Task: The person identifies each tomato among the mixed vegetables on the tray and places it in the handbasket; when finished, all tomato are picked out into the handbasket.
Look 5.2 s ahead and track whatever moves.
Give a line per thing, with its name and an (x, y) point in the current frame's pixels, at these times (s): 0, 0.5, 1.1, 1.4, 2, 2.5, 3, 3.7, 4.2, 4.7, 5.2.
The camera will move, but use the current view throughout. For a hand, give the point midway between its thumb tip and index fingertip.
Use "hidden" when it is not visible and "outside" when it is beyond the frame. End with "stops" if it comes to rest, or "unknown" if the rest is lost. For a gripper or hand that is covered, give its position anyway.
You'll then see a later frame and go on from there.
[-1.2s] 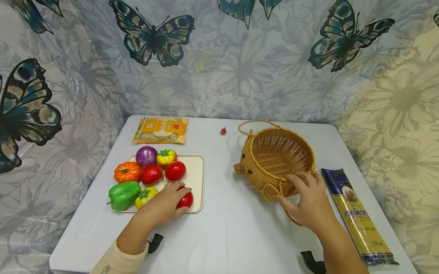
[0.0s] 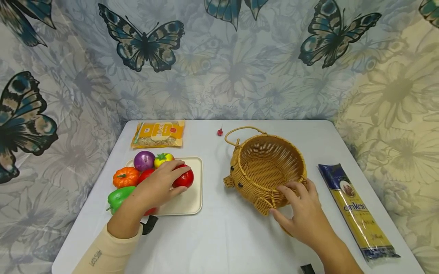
red and yellow tomato: (182, 177) (196, 166) (225, 155) (241, 156) (255, 166) (255, 185) stops
left hand: (194, 181) (207, 170) (236, 161) (252, 161) (268, 169) (269, 169) (244, 167) (197, 168) (187, 175) (183, 176) (188, 174)

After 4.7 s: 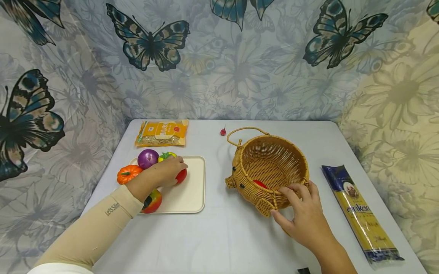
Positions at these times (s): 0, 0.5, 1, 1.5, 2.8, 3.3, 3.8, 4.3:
red and yellow tomato: (178, 174) (183, 171) (195, 161) (211, 154) (257, 161) (257, 164) (254, 163) (252, 160)
left hand: (187, 176) (192, 173) (204, 164) (220, 157) (268, 162) (268, 166) (268, 166) (244, 163)

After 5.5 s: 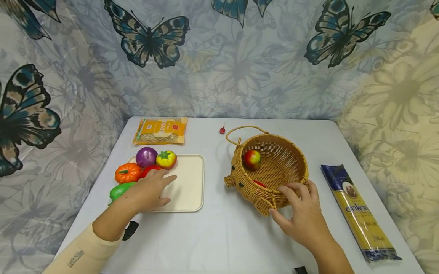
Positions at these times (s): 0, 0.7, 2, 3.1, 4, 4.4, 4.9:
red and yellow tomato: hidden (151, 199) (163, 190) (203, 166) (245, 160) (260, 163) (261, 167)
left hand: (178, 190) (165, 201) (174, 194) (214, 170) (255, 165) (271, 168) (272, 172)

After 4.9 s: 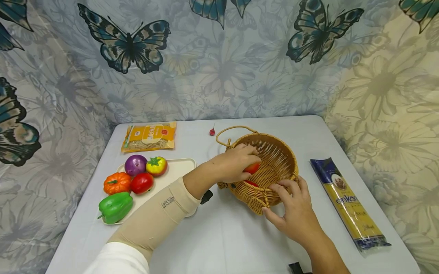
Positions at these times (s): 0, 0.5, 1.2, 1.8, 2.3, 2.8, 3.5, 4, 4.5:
left hand: (262, 170) (262, 169) (238, 166) (205, 165) (177, 169) (163, 178) (154, 186) (155, 185) (163, 180)

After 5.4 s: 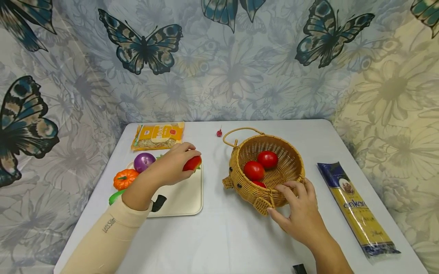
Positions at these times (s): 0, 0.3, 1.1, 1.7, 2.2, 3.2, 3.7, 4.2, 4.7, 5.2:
red and yellow tomato: (191, 162) (203, 155) (242, 151) (258, 163) hidden (244, 171) stops
left hand: (203, 164) (215, 157) (253, 155) (268, 166) (268, 166) (231, 157) (204, 160) (183, 162) (179, 164) (178, 164)

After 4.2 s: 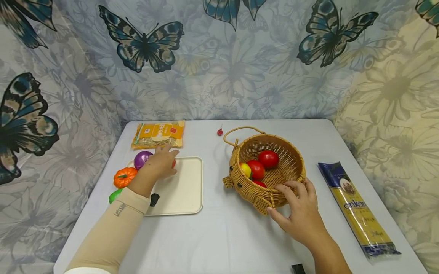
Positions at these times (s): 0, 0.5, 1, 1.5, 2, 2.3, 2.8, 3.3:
red and yellow tomato: (169, 162) (168, 162) (169, 162) (174, 159) (186, 156) (198, 151) (222, 149) (250, 152)
left hand: (184, 161) (180, 163) (179, 163) (185, 160) (197, 156) (208, 152) (230, 150) (258, 155)

